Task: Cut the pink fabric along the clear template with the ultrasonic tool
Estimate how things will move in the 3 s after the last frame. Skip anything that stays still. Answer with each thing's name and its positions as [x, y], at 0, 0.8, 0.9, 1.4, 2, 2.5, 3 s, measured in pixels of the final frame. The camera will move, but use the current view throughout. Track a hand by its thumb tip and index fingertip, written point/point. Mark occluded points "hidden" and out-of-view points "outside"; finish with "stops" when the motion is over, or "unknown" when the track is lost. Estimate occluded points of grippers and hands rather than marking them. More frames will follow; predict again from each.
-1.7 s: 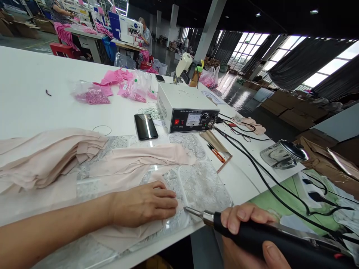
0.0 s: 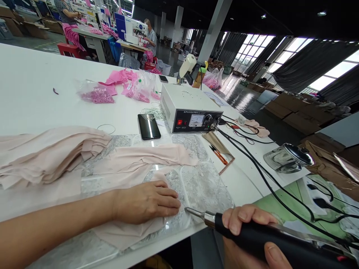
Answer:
black handheld ultrasonic tool: [277, 243] [276, 243] [277, 243] [275, 242] [272, 240] [273, 242] [301, 252]
pale pink fabric piece: [135, 228] [134, 230] [135, 230] [134, 230] [133, 231] [133, 230] [148, 225]
right hand: [272, 243]/[258, 224] [269, 243]/[256, 224] [270, 243]/[257, 224] [271, 243]/[257, 222] [261, 236]/[250, 221] [262, 235]/[249, 225] [271, 239]/[256, 221]

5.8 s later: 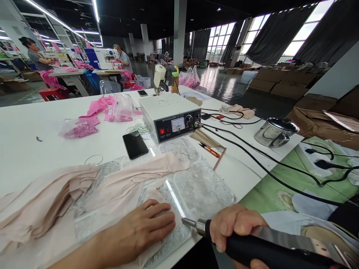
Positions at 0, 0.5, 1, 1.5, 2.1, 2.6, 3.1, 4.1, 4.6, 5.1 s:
black handheld ultrasonic tool: [269, 250] [260, 241] [252, 233] [245, 226] [257, 238] [263, 240] [241, 229] [240, 231] [254, 248] [241, 241]
pale pink fabric piece: [147, 251] [146, 254] [145, 254] [144, 253] [146, 254] [151, 243] [141, 257] [152, 259] [155, 265] [154, 268]
left hand: [164, 232]/[179, 228] [164, 233]/[178, 229] [165, 234]/[177, 229] [164, 234]/[178, 230] [164, 234]/[178, 230] [155, 227]/[170, 220] [158, 231]/[169, 223] [159, 239]/[171, 230] [157, 243]/[168, 231] [160, 243]/[167, 234]

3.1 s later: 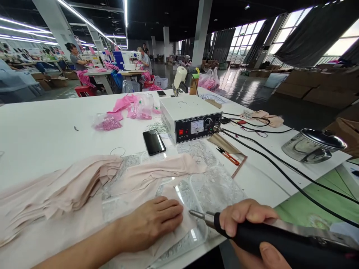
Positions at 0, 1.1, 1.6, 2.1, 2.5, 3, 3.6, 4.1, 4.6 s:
black handheld ultrasonic tool: [277, 242] [275, 244] [292, 266] [276, 255] [256, 236] [251, 233] [267, 249] [280, 268] [261, 250]
pale pink fabric piece: [160, 247] [170, 251] [172, 257] [172, 259] [169, 256] [169, 253] [168, 252] [167, 251] [163, 256]
left hand: [176, 226]/[186, 221] [178, 234]/[188, 228] [174, 236]/[184, 228] [177, 238]/[184, 231] [176, 236]/[183, 230] [176, 235]/[183, 230] [172, 237]/[180, 230] [171, 234]/[180, 220] [171, 239]/[178, 222]
right hand: [271, 241]/[254, 223] [265, 241]/[249, 223] [280, 264]/[259, 242] [263, 248]/[247, 230] [243, 231]/[231, 216] [237, 229]/[227, 215] [249, 246]/[234, 225] [258, 267]/[243, 238] [248, 246]/[236, 225]

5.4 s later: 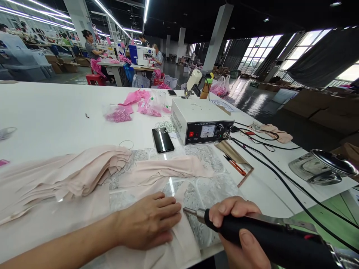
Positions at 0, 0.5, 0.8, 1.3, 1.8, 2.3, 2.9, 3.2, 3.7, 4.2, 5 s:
black handheld ultrasonic tool: [264, 237] [306, 259] [303, 266] outside outside outside outside [279, 249] [252, 225] [263, 222] [262, 211]
pale pink fabric piece: [167, 249] [163, 251] [161, 247] [163, 241] [161, 236] [163, 234] [161, 238] [161, 238] [162, 241] [162, 237] [163, 234]
left hand: [175, 236]/[184, 222] [173, 231]/[185, 219] [176, 220]/[186, 214] [178, 210]/[189, 194] [178, 209]/[187, 192] [180, 207]/[185, 194] [178, 211]/[179, 202] [178, 215]/[178, 202] [181, 219]/[178, 205] [179, 217]/[179, 203] [177, 216]/[178, 205]
right hand: [245, 227]/[237, 216] [273, 248]/[258, 227] [274, 260]/[257, 237] outside/[255, 242] [268, 242]/[250, 239] outside/[251, 258] outside/[259, 260] [258, 253]/[247, 229] [240, 224]/[231, 210] [243, 220]/[234, 208] [237, 207]/[229, 196]

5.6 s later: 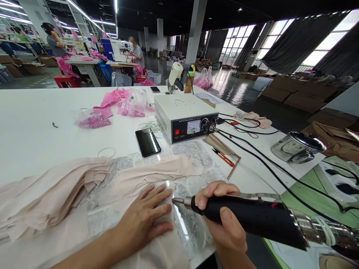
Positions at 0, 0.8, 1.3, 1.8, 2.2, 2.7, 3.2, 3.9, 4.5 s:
black handheld ultrasonic tool: [247, 215] [286, 232] [322, 264] [300, 263] [298, 262] stops
pale pink fabric piece: [155, 247] [147, 263] outside outside outside outside outside outside outside
left hand: [170, 225]/[168, 214] [167, 217]/[172, 210] [183, 244]/[191, 236] [180, 248]/[182, 258] [168, 259]/[176, 267] [174, 265]/outside [164, 264]/outside [167, 266]/outside [148, 268]/[139, 266]
right hand: [224, 208]/[217, 197] [257, 216]/[248, 201] [269, 237]/[266, 206] [248, 248]/[253, 213] outside outside outside outside outside

